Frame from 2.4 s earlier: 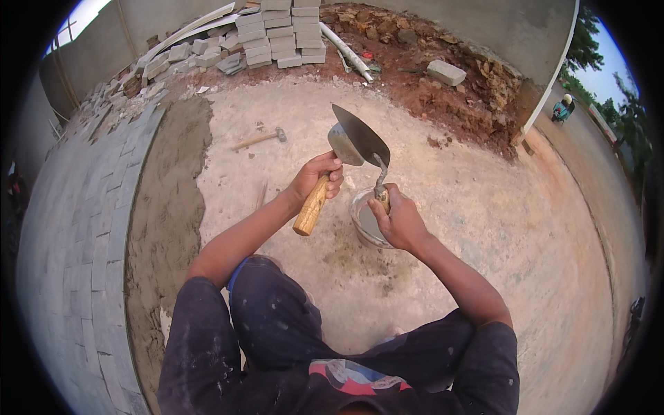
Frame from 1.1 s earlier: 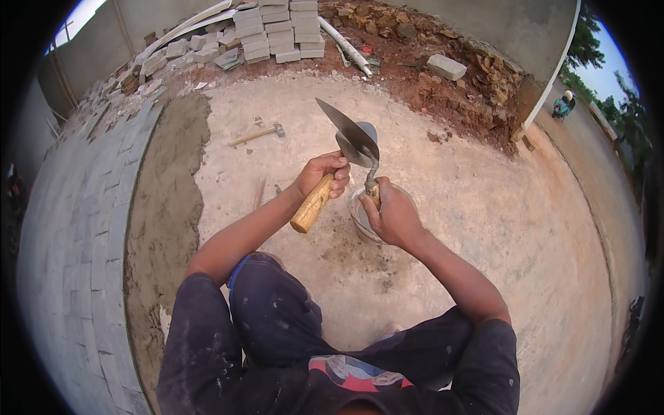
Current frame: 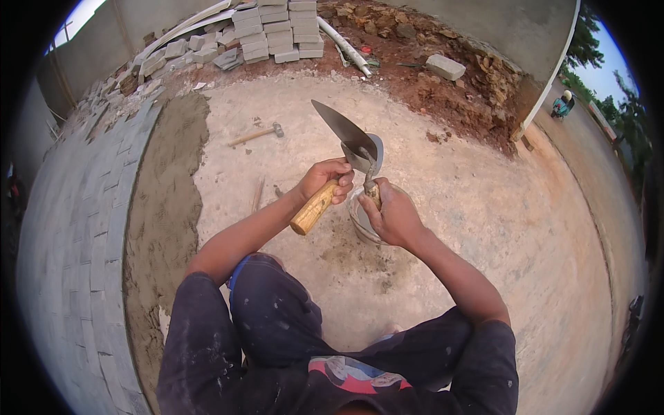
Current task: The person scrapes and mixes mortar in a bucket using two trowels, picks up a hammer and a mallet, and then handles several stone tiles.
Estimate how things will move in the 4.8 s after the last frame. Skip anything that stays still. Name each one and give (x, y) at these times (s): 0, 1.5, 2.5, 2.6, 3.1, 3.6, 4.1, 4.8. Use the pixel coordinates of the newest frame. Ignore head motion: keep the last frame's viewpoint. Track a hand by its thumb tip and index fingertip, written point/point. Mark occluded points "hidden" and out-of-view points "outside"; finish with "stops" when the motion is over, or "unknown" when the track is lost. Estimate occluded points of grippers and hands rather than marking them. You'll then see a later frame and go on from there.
large dark-bladed trowel: (365, 156) (382, 157) (382, 154) (384, 150) (378, 157) (376, 159) (370, 158) (378, 157)

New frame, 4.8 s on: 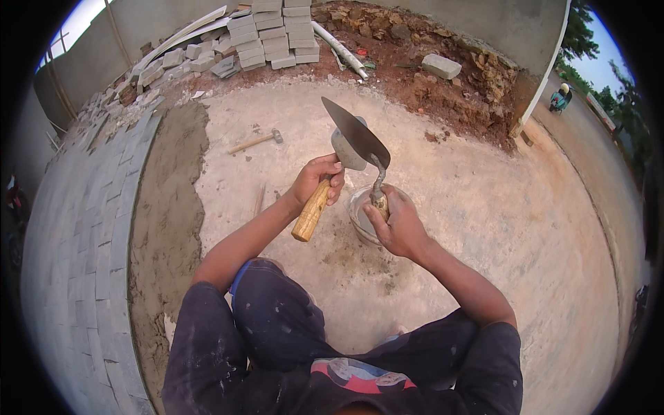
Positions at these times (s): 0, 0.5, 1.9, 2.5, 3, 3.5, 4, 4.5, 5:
small trowel with yellow wooden handle: (340, 158) (335, 160) (373, 196) (369, 210) stops
large dark-bladed trowel: (373, 158) (378, 160) (477, 200) (473, 214) (464, 210) stops
left hand: (338, 165)/(350, 164) (334, 164)/(348, 161) (380, 207)/(376, 211) (381, 226)/(377, 230) (378, 230)/(374, 220) (384, 239)/(384, 235) (378, 222)/(377, 218) (383, 233)/(381, 226) (374, 218)/(375, 214)
right hand: (368, 208)/(381, 189) (369, 208)/(382, 192) (466, 242)/(457, 240) (458, 251)/(457, 252) (450, 250)/(450, 247) stops

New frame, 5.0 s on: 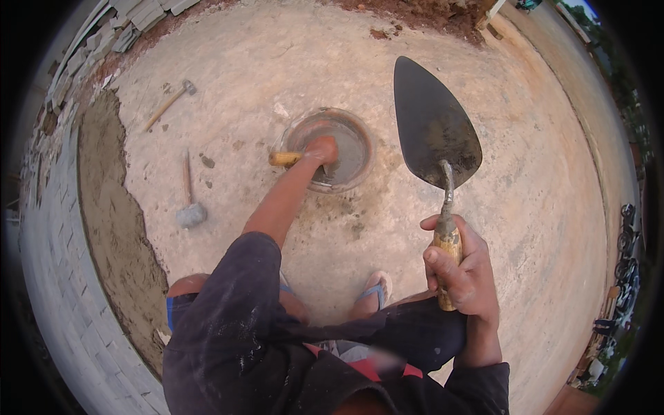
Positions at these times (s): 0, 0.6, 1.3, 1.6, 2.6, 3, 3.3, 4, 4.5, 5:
small trowel with yellow wooden handle: (303, 158) (303, 158) (303, 158) (303, 158) (303, 158) (324, 148) (305, 163) (289, 183) (282, 183) (279, 182)
large dark-bladed trowel: (451, 172) (454, 172) (450, 171) (451, 172) (460, 177) (462, 179) (454, 179) (400, 169) (335, 159) (333, 154)
left hand: (328, 149)/(328, 142) (344, 146)/(336, 147) (343, 135)/(332, 126) (346, 148)/(330, 137) (334, 156)/(325, 145) (324, 151)/(312, 148) (304, 155)/(304, 155) (300, 180)/(296, 185) stops

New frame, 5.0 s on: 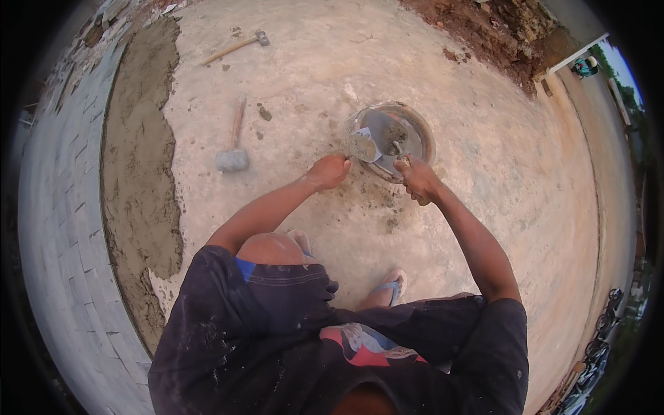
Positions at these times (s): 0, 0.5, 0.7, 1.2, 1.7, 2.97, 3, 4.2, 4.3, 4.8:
small trowel with yellow wooden handle: (355, 153) (356, 152) (370, 144) (355, 154) (355, 157) (382, 148) (385, 147) (379, 138) (370, 124) (356, 127)
large dark-bladed trowel: (396, 145) (392, 145) (368, 159) (382, 148) (378, 154) (442, 136) (440, 136) (442, 170) (438, 161) (419, 164)
left hand: (350, 162)/(340, 165) (351, 163)/(343, 165) (351, 164)/(343, 166) (351, 164)/(343, 166) (349, 165)/(340, 168) (372, 153)/(369, 149) (371, 153)/(369, 149) (365, 148)/(366, 141) (362, 138)/(362, 131) (358, 126)/(350, 123)
right hand: (394, 162)/(399, 166) (389, 165)/(394, 167) (372, 178)/(377, 177) (386, 167)/(391, 170) (381, 175)/(387, 178) (435, 157)/(438, 161) (434, 157)/(437, 162) (432, 191)/(433, 200) (428, 182)/(431, 195) (419, 176)/(424, 182)

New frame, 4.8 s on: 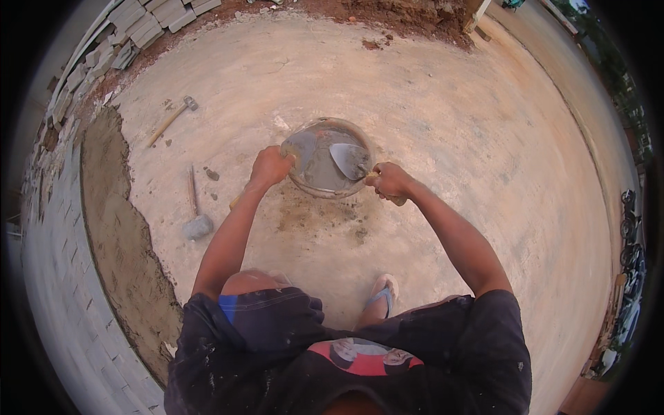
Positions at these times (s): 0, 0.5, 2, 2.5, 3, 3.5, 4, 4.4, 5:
small trowel with yellow wooden handle: (289, 159) (275, 173) (271, 175) (245, 192) (187, 255) (194, 266) stops
large dark-bladed trowel: (362, 169) (336, 165) (366, 150) (316, 128) (238, 158) (190, 193) (194, 209) (230, 162) (242, 168)
grey rubber mallet: (195, 211) (195, 211) (195, 211) (195, 211) (195, 211) (195, 211) (201, 218) (222, 179) (231, 163)
left hand: (291, 157)/(284, 156) (279, 177)/(277, 181) (283, 172)/(287, 174) (256, 185)/(254, 185) (199, 248)/(201, 246) (202, 263)/(204, 263) (151, 205)/(146, 202) (164, 142)/(158, 136) (172, 144)/(168, 146)
right hand: (366, 181)/(375, 184) (343, 171)/(347, 167) (376, 166)/(385, 155) (335, 156)/(336, 138) (267, 163)/(259, 149) (208, 179)/(201, 181) (204, 196)/(201, 196) (241, 178)/(248, 169) (236, 178)/(238, 183)

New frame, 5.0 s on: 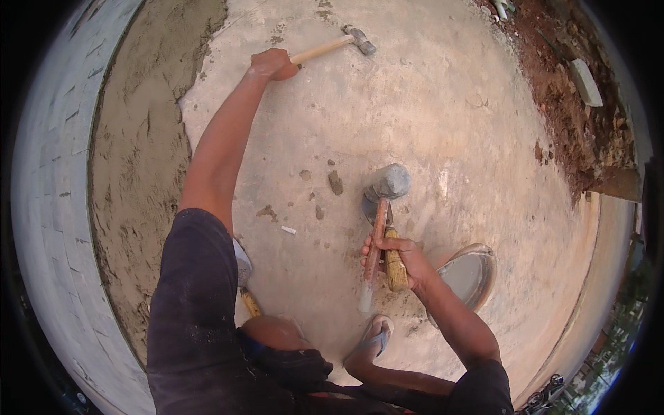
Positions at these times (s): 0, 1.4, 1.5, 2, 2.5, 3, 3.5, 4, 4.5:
small trowel with yellow wooden handle: (243, 276) (243, 276) (243, 276) (243, 276) (239, 269) (231, 273) (189, 411) hidden hidden
large dark-bladed trowel: (389, 233) (370, 230) (368, 229) (374, 206) (380, 192) (383, 178) (483, 388) hidden hidden
metal hammer with wooden handle: (324, 49) (324, 219) (323, 218) (332, 208) (340, 204) (355, 204) (447, 400) hidden hidden
grey rubber mallet: (382, 215) (351, 235) (350, 237) (351, 229) (345, 215) (348, 196) outside hidden hidden
left hand: (293, 71)/(281, 64) (342, 271)/(340, 244) (342, 271)/(340, 248) (315, 250)/(313, 258) (267, 287)/(246, 284) (252, 295)/(245, 296) outside unknown
right hand: (376, 243)/(369, 243) (376, 211)/(349, 225) (377, 211)/(345, 222) (391, 194)/(350, 209) (356, 200)/(342, 203) (364, 201)/(359, 204) outside/(434, 398) unknown

